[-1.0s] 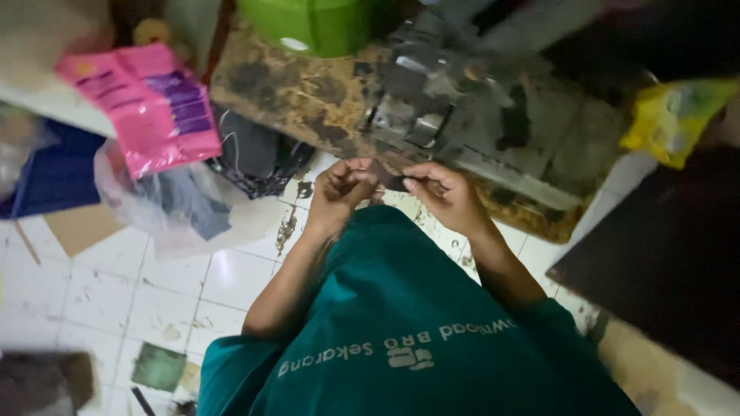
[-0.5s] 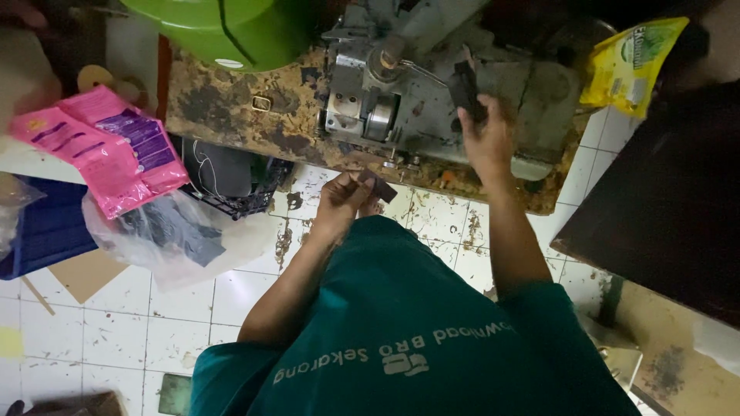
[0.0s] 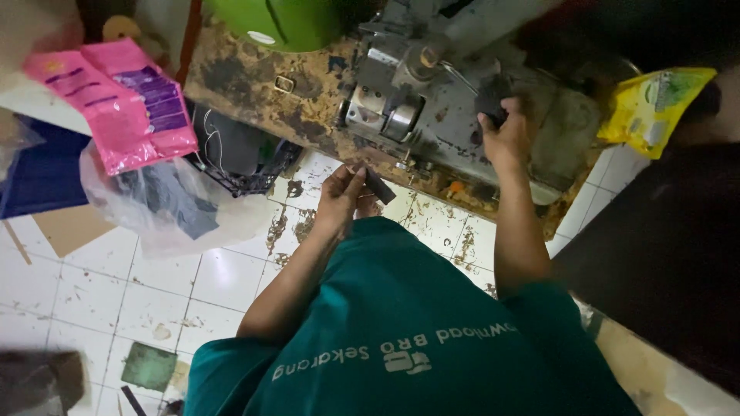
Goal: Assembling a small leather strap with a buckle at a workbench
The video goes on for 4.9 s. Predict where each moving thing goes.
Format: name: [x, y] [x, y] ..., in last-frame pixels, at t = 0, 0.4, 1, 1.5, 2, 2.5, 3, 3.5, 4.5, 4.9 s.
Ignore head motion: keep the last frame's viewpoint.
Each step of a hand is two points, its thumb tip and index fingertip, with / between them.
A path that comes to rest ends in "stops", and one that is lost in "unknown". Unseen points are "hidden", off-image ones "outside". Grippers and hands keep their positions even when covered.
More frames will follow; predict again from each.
short dark leather strip: [378, 186] [369, 183] [304, 214] hidden hidden hidden hidden hidden hidden hidden
bunch of dark leather strips: [491, 99] [494, 108] [349, 187] [236, 391] outside outside outside outside outside outside
left hand: [361, 171]/[367, 176] [354, 167]/[359, 174] [284, 209]/[294, 216] [222, 375]/[230, 369] outside outside outside outside outside outside
right hand: [484, 114]/[502, 105] [488, 114]/[503, 105] [358, 194]/[369, 188] [257, 368]/[256, 362] outside outside outside outside outside outside

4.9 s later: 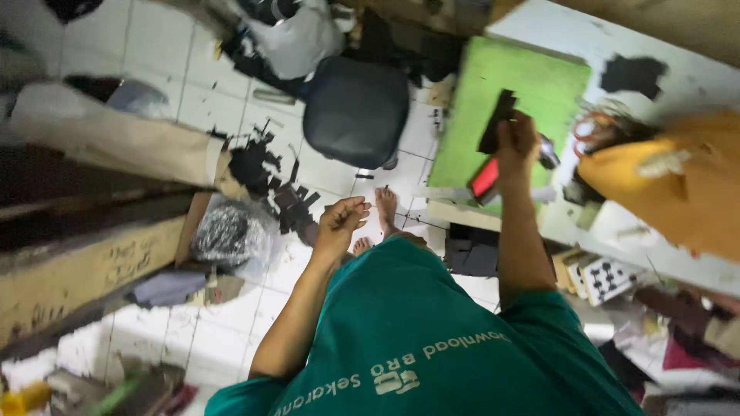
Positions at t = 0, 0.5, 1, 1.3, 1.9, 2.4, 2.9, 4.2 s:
bunch of dark leather strips: [498, 121] [484, 106] [482, 104] [482, 104] hidden hidden hidden hidden
left hand: [361, 211]/[364, 199] [351, 198]/[350, 188] [324, 204]/[323, 195] [301, 212]/[300, 205] [290, 194]/[292, 193] [291, 179]/[288, 179] [288, 167]/[275, 167] [270, 176]/[263, 173]
right hand: [501, 124]/[510, 113] [464, 115]/[470, 94] [372, 161]/[368, 148] [336, 160]/[331, 147] [299, 129]/[293, 120] [300, 125]/[298, 120] [298, 124]/[301, 116] [299, 125]/[299, 122]

